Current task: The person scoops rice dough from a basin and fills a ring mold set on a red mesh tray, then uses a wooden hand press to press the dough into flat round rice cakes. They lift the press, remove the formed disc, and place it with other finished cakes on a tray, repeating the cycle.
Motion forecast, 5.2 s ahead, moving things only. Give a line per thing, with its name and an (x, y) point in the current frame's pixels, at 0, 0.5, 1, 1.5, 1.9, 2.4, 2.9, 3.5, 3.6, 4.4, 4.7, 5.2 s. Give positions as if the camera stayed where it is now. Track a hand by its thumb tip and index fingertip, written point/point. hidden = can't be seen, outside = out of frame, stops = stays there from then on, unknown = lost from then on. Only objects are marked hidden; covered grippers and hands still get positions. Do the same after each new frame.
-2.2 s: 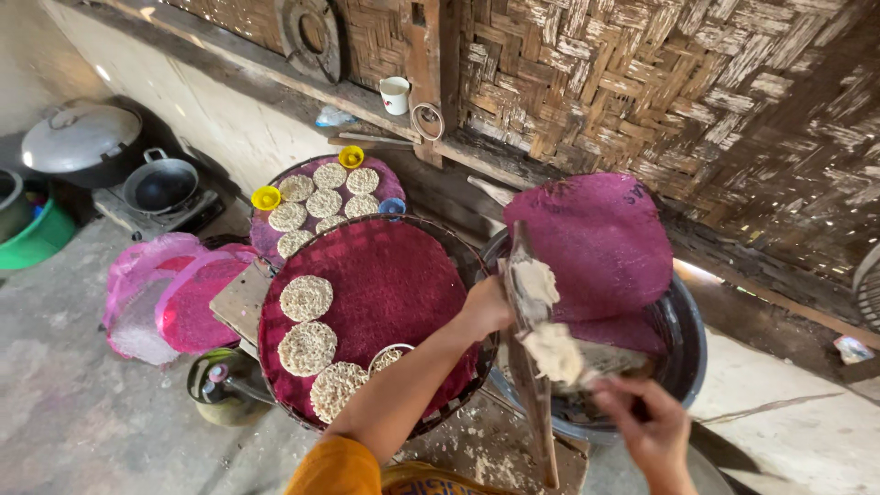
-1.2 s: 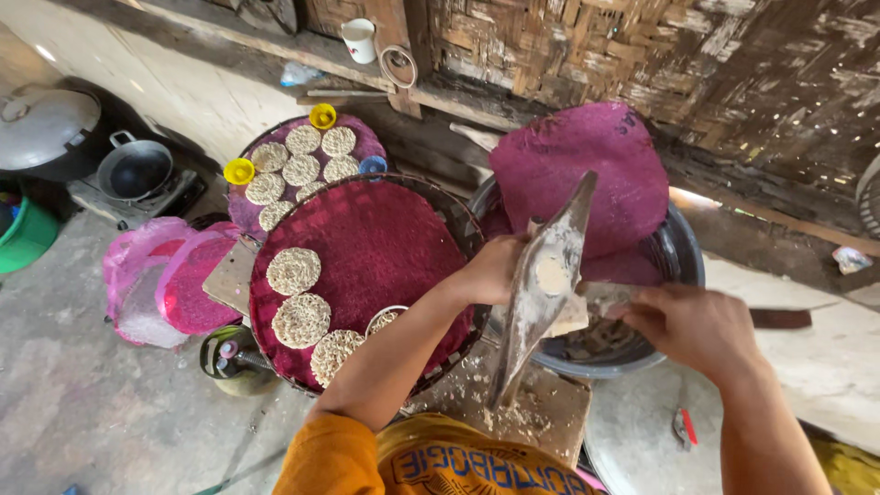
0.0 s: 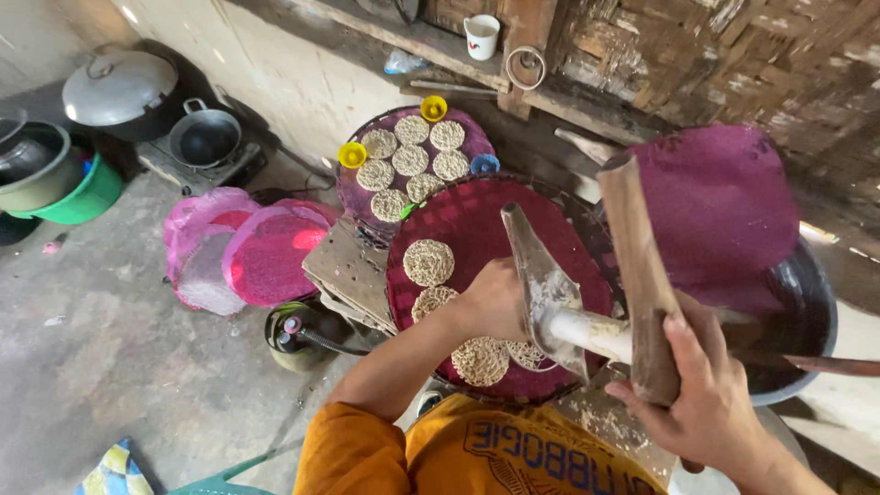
wooden press half with metal barrel: (547, 296) (562, 316) (617, 366) (584, 321) (592, 326) (575, 354) (602, 357) (468, 365) (442, 378) (429, 365) (421, 359) (455, 271)
wooden press half with white plunger: (646, 309) (618, 323) (738, 338) (639, 314) (645, 321) (623, 353) (653, 354) (421, 316) (377, 320) (363, 331) (354, 334) (512, 280)
white ring mold: (533, 352) (533, 352) (533, 352) (533, 352) (533, 352) (533, 352) (533, 352) (533, 352) (533, 352) (506, 295) (507, 304) (503, 302)
left hand: (546, 331)/(554, 296) (567, 344)/(573, 305) (594, 279)/(640, 153) (507, 170)/(549, 170) (518, 174)/(547, 184) (509, 200)/(541, 213) (520, 195)/(578, 203) (440, 323)/(444, 281) (411, 310)/(421, 276) (402, 300)/(417, 277) (393, 299)/(408, 277) (489, 308)/(478, 269)
right hand: (618, 381)/(682, 307) (601, 397)/(643, 302) (808, 470)/(667, 443) (683, 377)/(637, 350) (686, 391)/(654, 382) (663, 428)/(637, 392) (692, 430)/(662, 394) (583, 345)/(590, 343) (579, 347)/(590, 347) (545, 290)/(553, 289) (543, 301)/(552, 300) (569, 330)/(535, 310)

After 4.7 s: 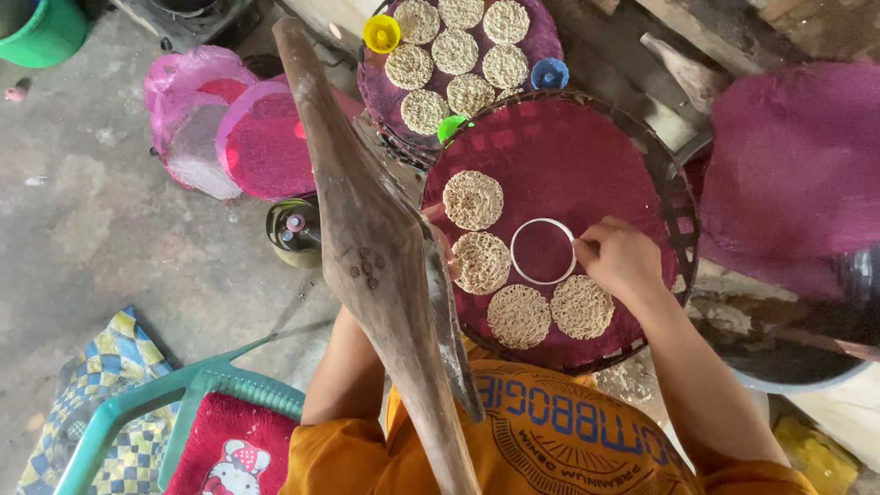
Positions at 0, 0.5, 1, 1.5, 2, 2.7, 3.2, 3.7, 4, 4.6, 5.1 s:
wooden press half with metal barrel: (441, 296) (491, 205) (598, 245) (576, 243) (596, 221) (570, 231) (630, 212) (436, 266) (410, 279) (407, 272) (381, 262)
wooden press half with white plunger: (371, 261) (558, 227) (659, 232) (622, 234) (634, 216) (609, 235) (672, 207) (388, 226) (355, 239) (358, 238) (335, 241)
white ring mold: (543, 250) (543, 251) (543, 251) (543, 251) (543, 251) (543, 251) (543, 251) (543, 251) (537, 249) (532, 247) (615, 264)
left hand: (418, 229)/(435, 202) (523, 252)/(518, 207) (520, 44)/(606, 23) (491, 70)/(548, 56) (520, 43)/(570, 44) (503, 68)/(545, 84) (560, 165)/(605, 126) (422, 204)/(417, 187) (417, 221)/(413, 203) (417, 230)/(412, 210) (405, 239)/(402, 216)
right hand: (576, 245)/(585, 244) (617, 298)/(575, 262) (700, 272)/(646, 269) (664, 260)/(629, 290) (675, 248)/(657, 283) (646, 269)/(639, 302) (677, 279)/(654, 292) (569, 233)/(579, 234) (563, 234)/(572, 233) (559, 236)/(571, 240) (650, 267)/(655, 263)

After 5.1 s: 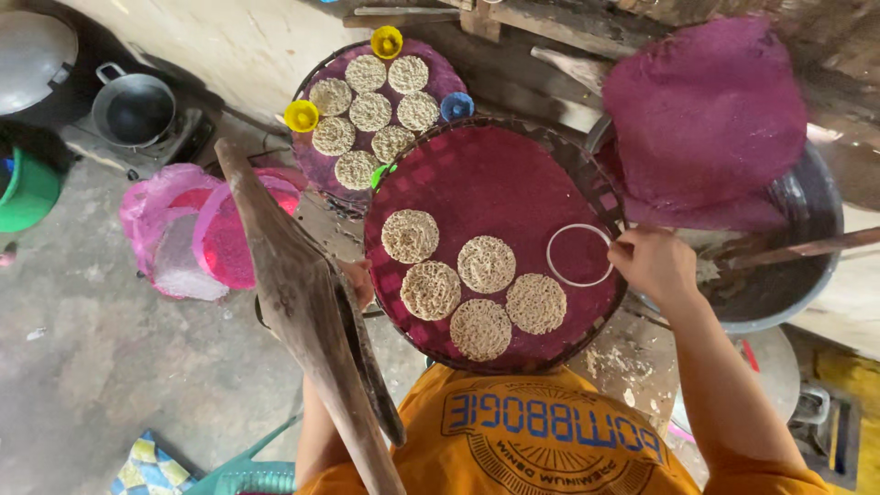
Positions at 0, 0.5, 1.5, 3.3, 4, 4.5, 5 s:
wooden press half with metal barrel: (352, 316) (350, 322) (384, 350) (581, 249) (525, 293) (524, 321) (536, 326)
wooden press half with white plunger: (303, 309) (297, 298) (328, 324) (802, 256) (617, 302) (615, 305) (622, 307)
long wooden-handled spatula: (784, 253) (784, 253) (784, 253) hidden (760, 273) (729, 252) (696, 283)
white ring mold: (580, 254) (505, 311) stops
round bamboo tray with red mesh: (495, 245) (496, 244) (510, 213) (472, 239) stops
left hand: (367, 288)/(361, 269) (374, 291)/(367, 269) (394, 315)/(382, 289) (626, 302)/(659, 235) (553, 316)/(561, 246) (544, 302)/(548, 261) (560, 311)/(557, 270)
right hand: (613, 248)/(618, 242) (615, 230)/(622, 228) (619, 280)/(610, 279) unknown

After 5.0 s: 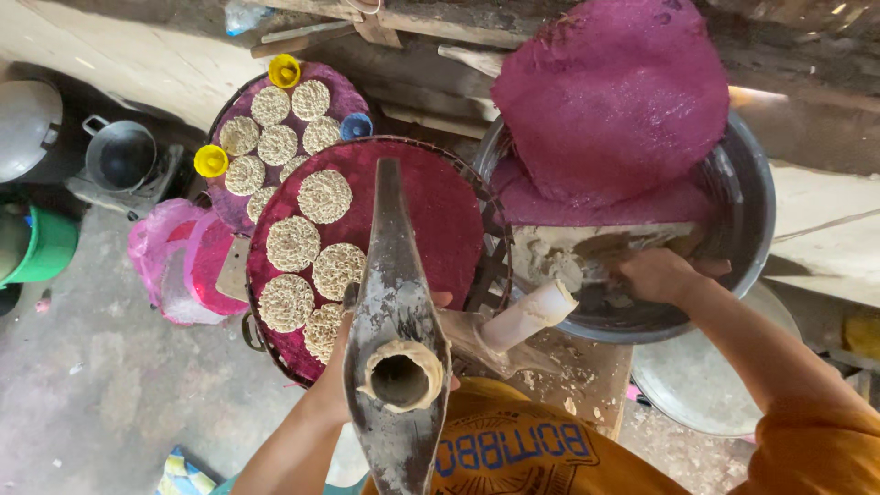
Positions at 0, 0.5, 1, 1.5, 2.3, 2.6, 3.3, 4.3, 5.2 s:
wooden press half with metal barrel: (399, 368) (501, 268) (591, 248) (549, 198) (546, 218) (545, 211) (547, 205) (546, 180) (580, 177)
wooden press half with white plunger: (495, 338) (533, 303) (565, 326) (567, 287) (549, 299) (555, 293) (555, 291) (568, 258) (589, 256)
long wooden-handled spatula: (660, 271) (734, 263) (803, 201) (738, 204) (769, 199) (748, 238) (754, 206) (738, 194) (679, 208)
left hand: (409, 356)/(439, 300) (514, 291)/(518, 251) (595, 251)/(592, 218) (557, 197)/(550, 174) (556, 216)/(558, 177) (555, 201)/(552, 176) (555, 195)/(556, 169) (560, 175)/(561, 146) (580, 174)/(574, 153)
right hand: (621, 281)/(611, 273) (763, 286)/(741, 265) (712, 248)/(702, 219) (743, 236)/(780, 212) (741, 215)/(779, 206) (716, 245)/(745, 223) (733, 207)/(769, 196) (718, 195)/(739, 176) (659, 214)/(673, 203)

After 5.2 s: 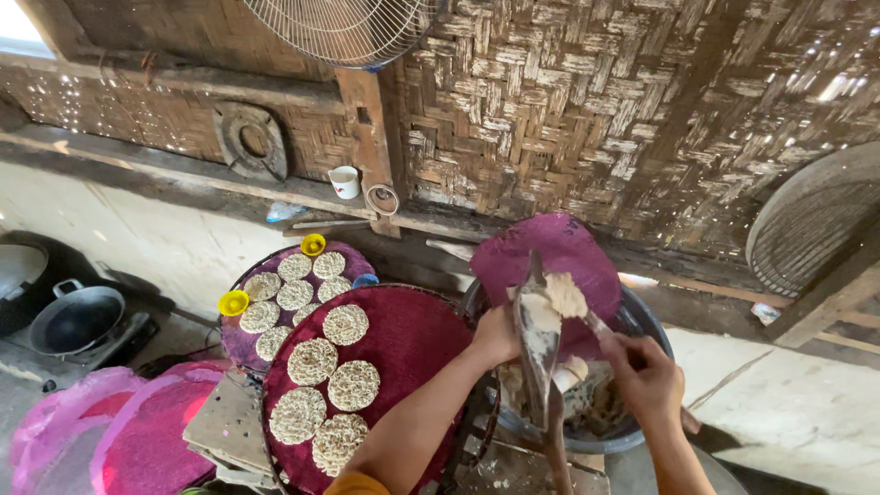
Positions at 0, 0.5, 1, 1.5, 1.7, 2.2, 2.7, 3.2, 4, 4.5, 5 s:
wooden press half with metal barrel: (536, 330) (514, 320) (503, 332) (475, 324) (384, 301) (406, 407) (423, 408) (432, 392) (487, 433) (473, 445) (472, 406)
wooden press half with white plunger: (554, 399) (527, 397) (517, 406) (502, 413) (497, 406) (515, 355) (450, 395) (498, 374) (533, 373) (511, 401) (505, 375)
long wooden-handled spatula: (612, 341) (617, 357) (629, 380) (656, 413) stops
left hand: (537, 327)/(529, 313) (526, 326)/(521, 313) (515, 336)/(520, 316) (492, 343)/(499, 314) (436, 340)/(440, 291) (421, 425)/(421, 381) (439, 435)/(429, 396) (452, 423)/(445, 372) (423, 334)/(420, 277) (355, 331)/(383, 326) (361, 303)/(383, 299)
right hand: (600, 352)/(608, 346) (620, 381)/(618, 374) (631, 394)/(634, 388) (608, 395)/(623, 387) (567, 396)/(516, 410) (512, 417)/(515, 321) (467, 480)/(458, 390) (530, 460)/(513, 390) (617, 433)/(549, 450) (586, 447)/(565, 444) (577, 431)/(552, 419)

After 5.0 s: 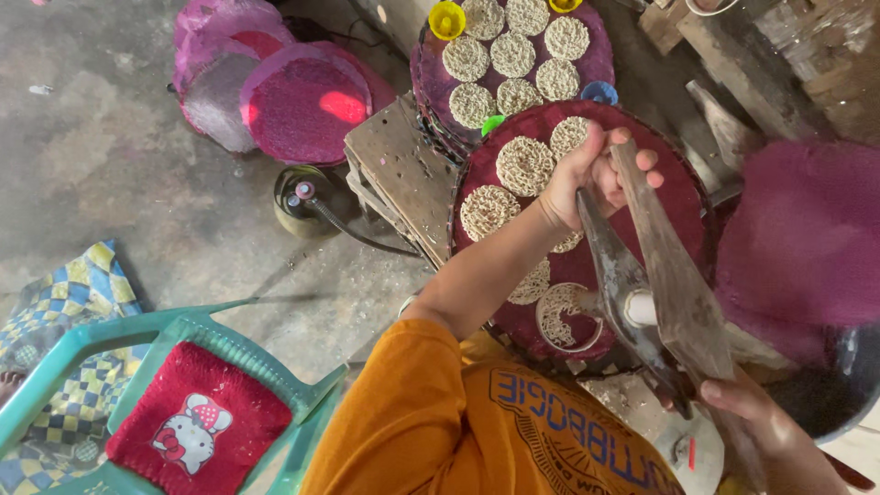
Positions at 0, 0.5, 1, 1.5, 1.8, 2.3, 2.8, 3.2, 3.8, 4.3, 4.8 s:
wooden press half with metal barrel: (626, 302) (590, 330) (599, 329) (556, 237) (454, 309) (442, 309) (452, 314) (465, 316) (473, 328) (537, 296) (599, 265)
wooden press half with white plunger: (687, 305) (640, 332) (648, 333) (607, 269) (389, 271) (370, 285) (382, 281) (402, 272) (412, 267) (437, 265) (659, 279)
white ring mold: (569, 318) (569, 318) (569, 318) (569, 318) (569, 318) (571, 314) (628, 282) (618, 264) (607, 275) (607, 275) hidden
round bamboo tray with red mesh: (583, 237) (583, 237) (583, 237) (583, 237) (583, 237) (583, 237) (583, 237) (583, 237) (571, 241) (552, 237) (560, 247)
left hand: (589, 122)/(622, 137) (545, 151)/(576, 174) (561, 150)/(589, 173) (575, 298)/(577, 235) (445, 253)/(452, 214) (447, 269)/(437, 263) (411, 237)/(439, 204) (403, 225)/(449, 200) (422, 230)/(458, 201) (469, 270)/(473, 225) (590, 290)/(612, 238)
right hand: (713, 394)/(678, 355) (666, 416)/(637, 359) (668, 415)/(645, 354) (653, 369)/(619, 296) (586, 320)/(591, 320) (574, 317)/(585, 324) (624, 295)/(630, 300) (614, 268)/(622, 271) (684, 288)/(681, 283) (625, 348)/(615, 339) (681, 352)/(603, 321)

